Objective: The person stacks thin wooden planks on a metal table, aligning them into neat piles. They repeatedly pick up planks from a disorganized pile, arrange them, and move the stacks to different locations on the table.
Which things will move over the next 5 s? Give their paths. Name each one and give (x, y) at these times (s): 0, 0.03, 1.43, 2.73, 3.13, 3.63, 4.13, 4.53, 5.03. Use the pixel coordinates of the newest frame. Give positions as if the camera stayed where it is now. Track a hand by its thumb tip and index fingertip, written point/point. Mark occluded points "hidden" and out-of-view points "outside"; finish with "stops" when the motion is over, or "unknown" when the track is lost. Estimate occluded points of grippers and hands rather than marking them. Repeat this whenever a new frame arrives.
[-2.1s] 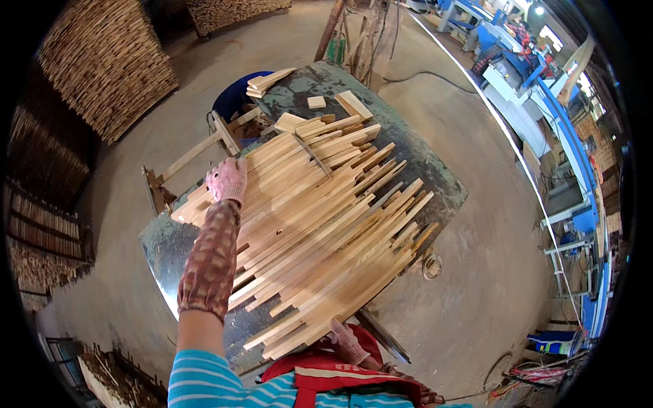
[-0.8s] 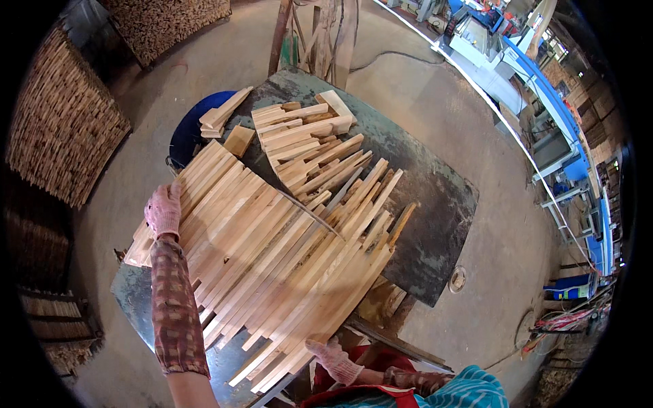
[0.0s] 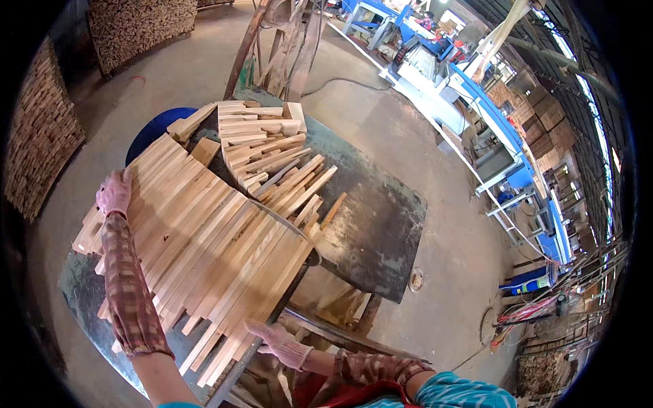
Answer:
row of long wooden planks: (199, 245) (198, 246) (300, 347) (355, 362) stops
sliding metal saw table: (143, 316) (142, 318) (252, 396) outside stops
left hand: (129, 170)/(119, 175) (129, 171)/(119, 176) (223, 277)/(190, 268) (389, 327)/(366, 332) (427, 268)/(418, 275) (424, 236)/(416, 241) (308, 179)/(299, 199) (309, 194)/(308, 202) (348, 192)/(336, 196)
right hand: (249, 337)/(248, 321) (246, 330)/(250, 321) (363, 368)/(357, 368) (415, 249)/(408, 252) (371, 187)/(373, 196) (371, 223)/(367, 232) (373, 239)/(371, 239) (337, 186)/(336, 192) (284, 164)/(269, 163)

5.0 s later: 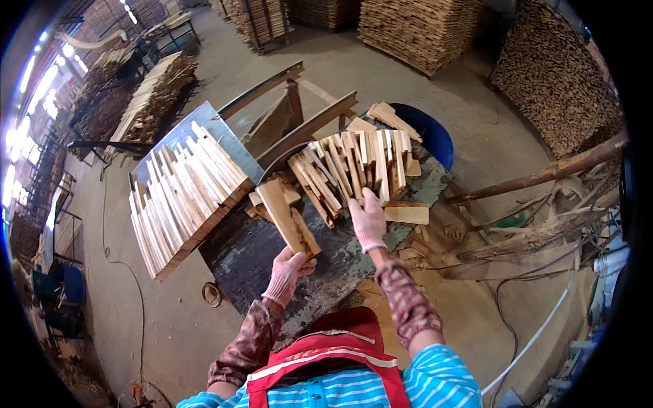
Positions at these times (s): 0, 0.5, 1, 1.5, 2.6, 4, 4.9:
bark-edged wood offcut: (288, 218) (277, 224) (273, 237) (269, 237) (271, 261) (272, 246) (272, 246)
knotted wooden board: hidden hidden (357, 179) (366, 191) (373, 191) (262, 288) (264, 290)
short pale wooden board: hidden hidden hidden hidden hidden (370, 181) (305, 258)
left hand: (302, 255)/(307, 245) (317, 251)/(299, 225) (321, 237)/(323, 227) (314, 264)/(317, 262) (278, 292)/(279, 280) (268, 314)/(265, 302) (277, 279)/(275, 268)
right hand: (352, 200)/(363, 191) (358, 189)/(358, 197) (371, 195)/(364, 208) (381, 230)/(372, 233) (390, 225)/(382, 223) (383, 210)/(372, 211) (343, 243)/(340, 226)

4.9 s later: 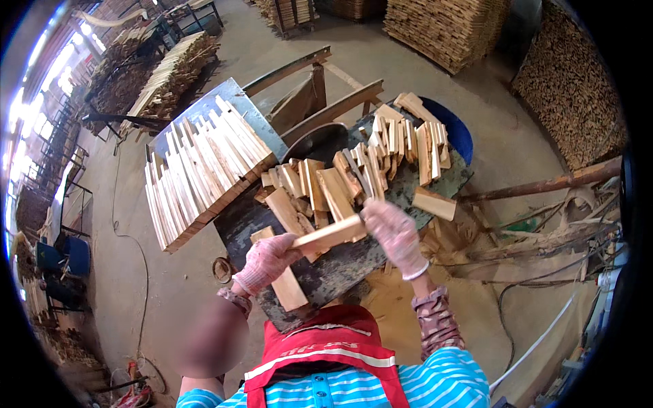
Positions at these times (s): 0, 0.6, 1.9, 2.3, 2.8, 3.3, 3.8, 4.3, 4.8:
short pale wooden board: (329, 235) (222, 206) (277, 143) (277, 152) (288, 149) (297, 142) (304, 136) (282, 130) (243, 210)
left hand: (297, 255)/(295, 244) (213, 224)/(230, 224) (263, 132)/(273, 130) (262, 140)/(275, 136) (273, 136)/(283, 133) (281, 131)/(291, 128) (290, 126)/(299, 122) (265, 117)/(274, 116) (218, 192)/(242, 190)
right hand: (371, 221)/(368, 205) (334, 313)/(327, 304) (256, 326)/(247, 325) (201, 279)/(201, 279) (181, 263)/(187, 265) (171, 239)/(178, 242) (178, 234)/(187, 236) (181, 271)/(187, 276) (223, 328)/(228, 329)

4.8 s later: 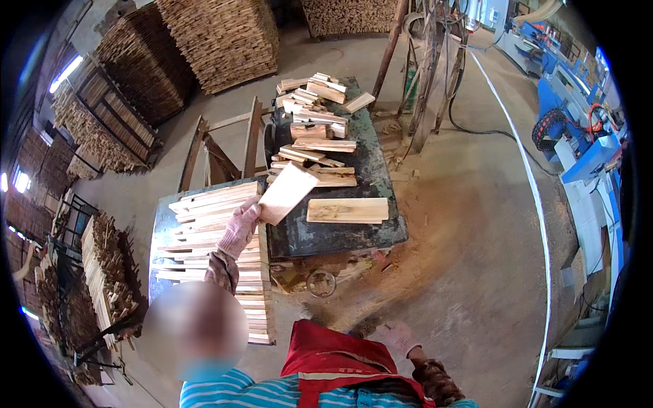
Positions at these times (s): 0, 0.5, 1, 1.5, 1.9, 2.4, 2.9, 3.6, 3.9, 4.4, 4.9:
short pale wooden board: (287, 194) (332, 195) (339, 224) (336, 244) (336, 230) (336, 233) (339, 234) (338, 214) stops
small wood block: hidden hidden hidden hidden hidden hidden (310, 92) (306, 93) (313, 87) (321, 70) (321, 70)
narrow wood offcut strips: hidden hidden (327, 86) (327, 86) (327, 86) (324, 79) (334, 69) (334, 69) (334, 69) (334, 69) (335, 77)
left hand: (257, 205)/(267, 199) (297, 192)/(307, 190) (319, 217)/(316, 214) (337, 254)/(308, 265) (354, 233)/(318, 248) (352, 234)/(323, 259) (353, 232)/(326, 257) (351, 218)/(325, 228) (341, 171)/(318, 173) (318, 171)/(311, 175) (327, 175)/(322, 173)
right hand: (378, 328)/(381, 329) (415, 249)/(412, 257) (403, 232)/(395, 236) (392, 278)/(394, 273) (399, 196)/(402, 198) (334, 90)/(336, 94) (316, 106)/(315, 98) (307, 109)/(309, 109) (318, 99)/(319, 102) (355, 113)/(343, 102) (339, 99)/(332, 97)

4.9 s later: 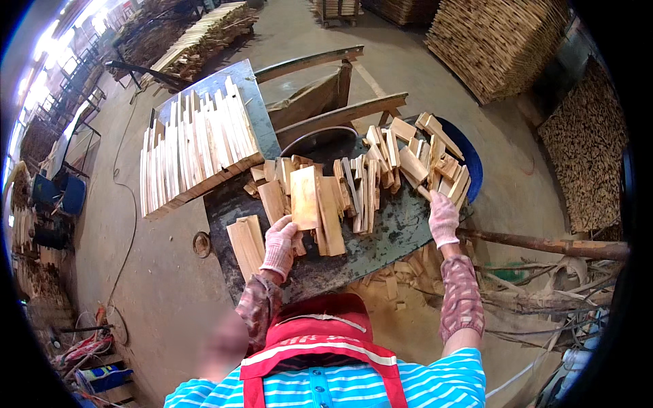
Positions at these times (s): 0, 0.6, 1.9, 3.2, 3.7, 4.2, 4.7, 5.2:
pile of wood offcuts: (365, 184) (369, 175) (451, 167) (451, 167) (451, 167) (451, 167) (451, 167) hidden
bark-edged wood offcut: (276, 207) (301, 196) (265, 188) (253, 209) (253, 195) (350, 171) (469, 163) hidden
knotted wooden board: (254, 245) (254, 245) (251, 239) (251, 250) (246, 247) (244, 245) (240, 248) (233, 251)
short pale wooden board: (244, 250) (244, 250) (242, 241) (241, 251) (239, 245) (237, 242) (233, 244) (230, 240)
yellowish wood offcut: (304, 198) (330, 202) hidden hidden hidden hidden hidden hidden
left hand: (295, 225)/(300, 217) (319, 220)/(285, 207) (280, 254)/(265, 232) (263, 284)/(231, 265) (255, 283)/(228, 257) (249, 282)/(223, 253) (252, 280)/(222, 255) (235, 268)/(228, 247)
right hand: (433, 202)/(433, 192) (347, 232)/(373, 207) (425, 231)/(438, 219) (268, 229)/(265, 236) (263, 218)/(266, 216) (357, 190)/(360, 195) (448, 195)/(456, 185) (364, 278)/(367, 271)

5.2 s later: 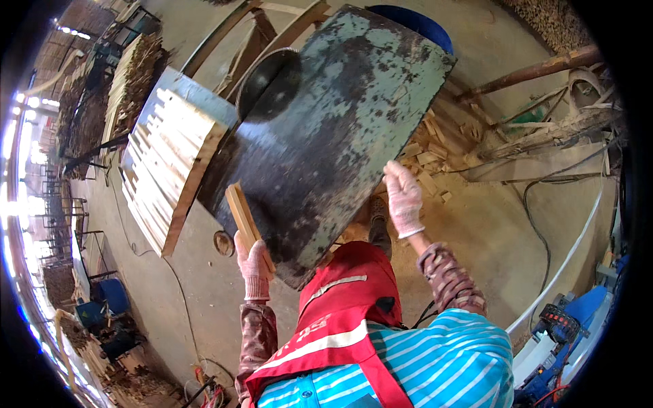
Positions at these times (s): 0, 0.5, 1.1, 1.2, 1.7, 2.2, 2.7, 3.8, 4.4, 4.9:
row of long wooden planks: (168, 165) (168, 165) (168, 165) (168, 165) (168, 165) (168, 165) (185, 161) (188, 121) (196, 120) (201, 114)
sliding metal saw table: (173, 143) (173, 143) (173, 143) (173, 143) (173, 143) (177, 147) (201, 140) (227, 160) stops
knotted wooden board: (252, 228) (254, 229) (219, 223) (209, 217) (223, 182) (229, 132) stops
short pale wooden board: (242, 219) (239, 234) (205, 214) (196, 208) (208, 173) (212, 135) stops
left hand: (262, 242)/(245, 227) (229, 303)/(211, 283) (157, 285)/(160, 272) (147, 276)/(151, 263) (148, 264)/(151, 259) (123, 177)/(125, 169) (172, 118)/(175, 93) (171, 81)/(174, 78) (188, 84)/(196, 84) (196, 87)/(205, 88)
right hand: (389, 175)/(388, 166) (210, 298)/(214, 277) (145, 259)/(151, 260) (137, 248)/(144, 250) (137, 207)/(145, 196) (179, 262)/(188, 270) (175, 245)/(176, 247) (193, 162)/(205, 178) (205, 159)/(219, 157) (201, 146)/(218, 147)

